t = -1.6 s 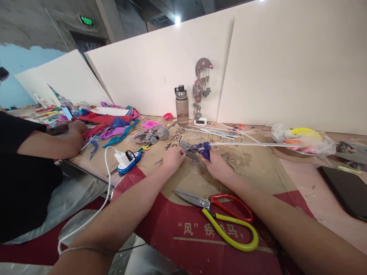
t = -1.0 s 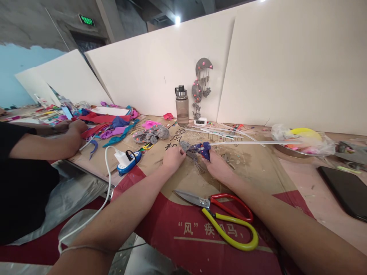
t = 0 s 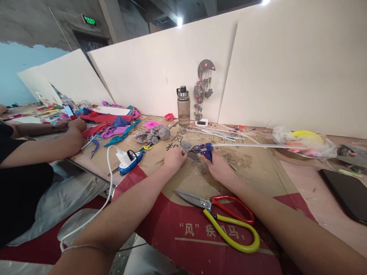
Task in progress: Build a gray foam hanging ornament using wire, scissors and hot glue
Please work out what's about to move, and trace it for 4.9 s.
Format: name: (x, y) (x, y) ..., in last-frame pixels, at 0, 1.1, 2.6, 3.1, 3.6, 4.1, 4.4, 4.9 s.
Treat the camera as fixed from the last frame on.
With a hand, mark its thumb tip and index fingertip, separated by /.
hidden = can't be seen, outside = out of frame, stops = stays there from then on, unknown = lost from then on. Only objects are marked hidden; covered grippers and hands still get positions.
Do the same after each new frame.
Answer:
left hand: (184, 155)/(185, 156) (185, 154)/(185, 156) (185, 154)/(185, 156) (185, 154)/(185, 156) (185, 154)/(185, 156) (182, 151)/(181, 158) (179, 149)/(180, 155) (183, 154)/(181, 158)

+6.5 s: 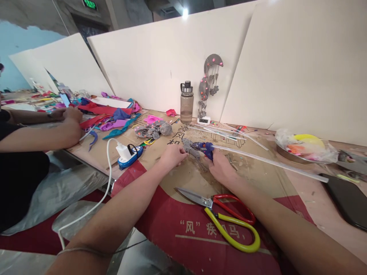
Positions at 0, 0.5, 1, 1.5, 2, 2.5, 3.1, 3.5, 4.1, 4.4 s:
blue hot glue gun: (206, 149) (206, 152) (201, 153) (200, 153) (202, 153) (203, 154) (207, 151) stops
left hand: (188, 155)/(185, 159) (188, 156)/(185, 159) (186, 156)/(186, 160) (187, 155)/(185, 160) (183, 149)/(182, 153) (187, 156)/(187, 155) stops

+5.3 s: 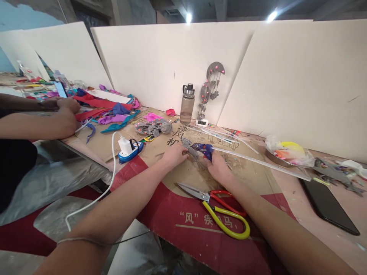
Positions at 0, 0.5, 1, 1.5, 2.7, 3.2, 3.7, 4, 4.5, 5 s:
blue hot glue gun: (205, 150) (204, 150) (204, 149) (214, 146) (221, 158) stops
red and yellow scissors: (214, 204) (214, 204) (214, 204) (214, 204) (203, 197) (230, 191) (277, 193) (283, 205) stops
gray foam ornament with strings: (191, 150) (191, 149) (190, 148) (187, 148) (187, 148) (187, 148) (187, 148) (187, 148) (185, 148) (184, 147)
left hand: (188, 155)/(189, 152) (187, 155)/(188, 152) (182, 142)/(182, 146) (178, 141)/(177, 145) (177, 139)/(174, 144) (177, 141)/(175, 144) (175, 153)/(171, 152) (176, 151)/(175, 150) (180, 144)/(178, 148) (176, 151)/(178, 150)
right hand: (205, 158)/(205, 153) (205, 158)/(205, 152) (204, 157)/(204, 152) (211, 154)/(212, 150) (189, 203)/(191, 187) (223, 191)/(219, 187) (266, 184)/(264, 178) (191, 169)/(188, 164) (183, 163)/(181, 166) (182, 163)/(184, 168)

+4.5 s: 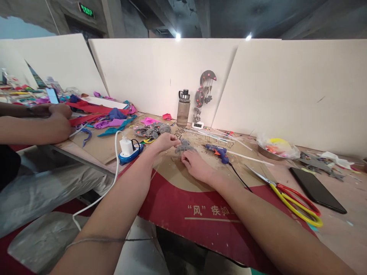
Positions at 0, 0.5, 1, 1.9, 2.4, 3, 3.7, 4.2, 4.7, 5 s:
left hand: (181, 143)/(178, 147) (177, 150)/(178, 149) (178, 152)/(178, 151) (177, 152)/(177, 150) (174, 151)/(176, 149) (174, 150)/(176, 150) (176, 138)/(173, 143) (181, 130)/(181, 134) (186, 142)/(186, 142) (185, 142)/(186, 141)
right hand: (186, 160)/(183, 164) (185, 158)/(187, 164) (183, 160)/(178, 159) (197, 145)/(194, 145) (178, 165)/(173, 169) (190, 159)/(191, 163) (197, 150)/(195, 151) (201, 146)/(198, 149) (197, 153)/(195, 156) (198, 154)/(196, 157)

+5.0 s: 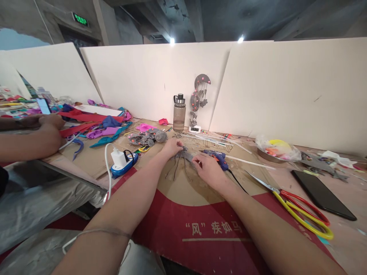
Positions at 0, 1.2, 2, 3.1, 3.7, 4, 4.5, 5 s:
gray foam ornament with strings: (185, 155) (192, 163) stops
small gray foam piece: hidden (192, 155) (195, 155) (194, 157) (191, 177) stops
left hand: (182, 149)/(183, 147) (194, 150)/(190, 152) (186, 174)/(189, 171) (185, 170)/(185, 171) (188, 169)/(187, 169) (187, 170)/(188, 171) (189, 174)/(192, 171) (189, 173)/(189, 173)
right hand: (195, 162)/(193, 166) (194, 161)/(192, 153) (197, 160)/(196, 152) (197, 161)/(195, 154) (195, 182)/(191, 178) (196, 184)/(191, 178) (220, 159)/(225, 157) unknown

